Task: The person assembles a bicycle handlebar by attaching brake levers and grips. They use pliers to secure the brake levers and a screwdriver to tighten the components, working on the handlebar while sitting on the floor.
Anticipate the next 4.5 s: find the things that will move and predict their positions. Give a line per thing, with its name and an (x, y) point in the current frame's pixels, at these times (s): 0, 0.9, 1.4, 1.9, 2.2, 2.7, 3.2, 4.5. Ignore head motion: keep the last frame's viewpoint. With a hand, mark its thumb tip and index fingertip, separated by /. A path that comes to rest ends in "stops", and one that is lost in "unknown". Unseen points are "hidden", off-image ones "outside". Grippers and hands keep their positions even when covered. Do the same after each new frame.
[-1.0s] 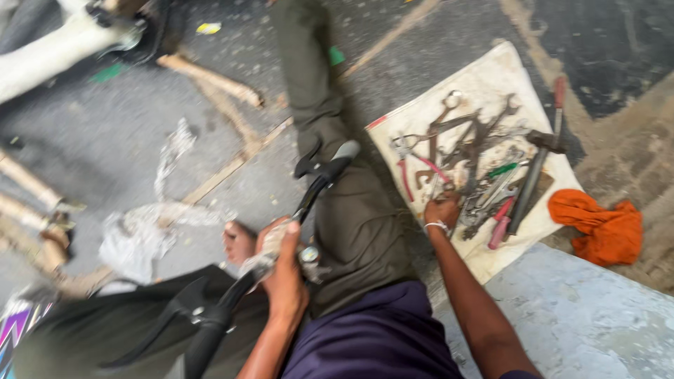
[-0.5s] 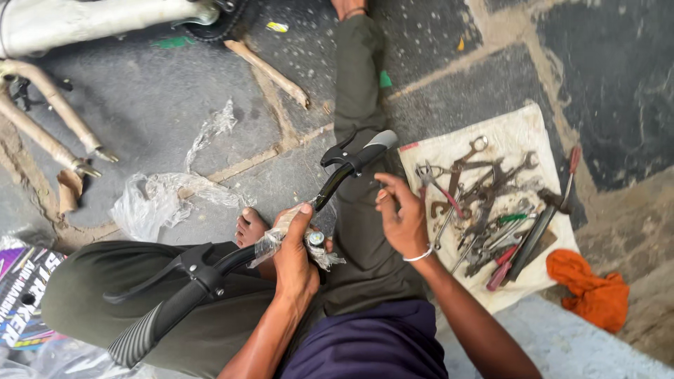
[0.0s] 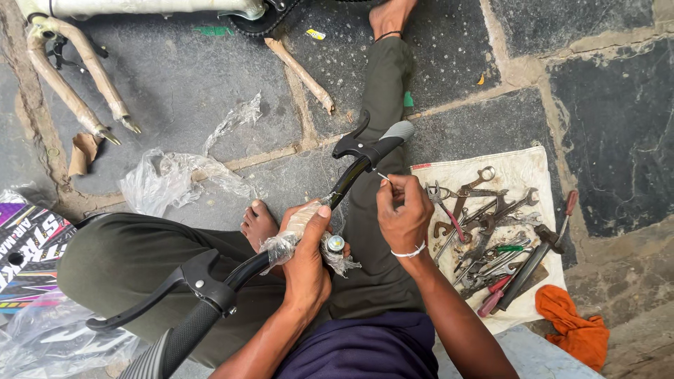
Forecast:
black bicycle handlebar with brake levers and grips: (293, 232) (285, 232) (281, 227) (281, 218) (274, 216) (265, 217) (264, 219) (285, 158)
small metal hex key: (383, 177) (369, 177) (378, 164) (363, 160) (362, 169) (361, 154) (340, 166) (285, 162)
left hand: (322, 210)/(319, 204) (317, 215)/(312, 207) (312, 212)/(309, 201) (311, 199)/(305, 188) (305, 198)/(304, 184) (290, 199)/(288, 189) (300, 202)/(285, 191) (296, 153)/(288, 163)
right hand: (386, 182)/(391, 180) (368, 178)/(379, 167) (374, 173)/(398, 153) (341, 192)/(356, 178) (347, 183)/(379, 152) (362, 144)/(371, 130) (349, 147)/(343, 157) (292, 135)/(287, 133)

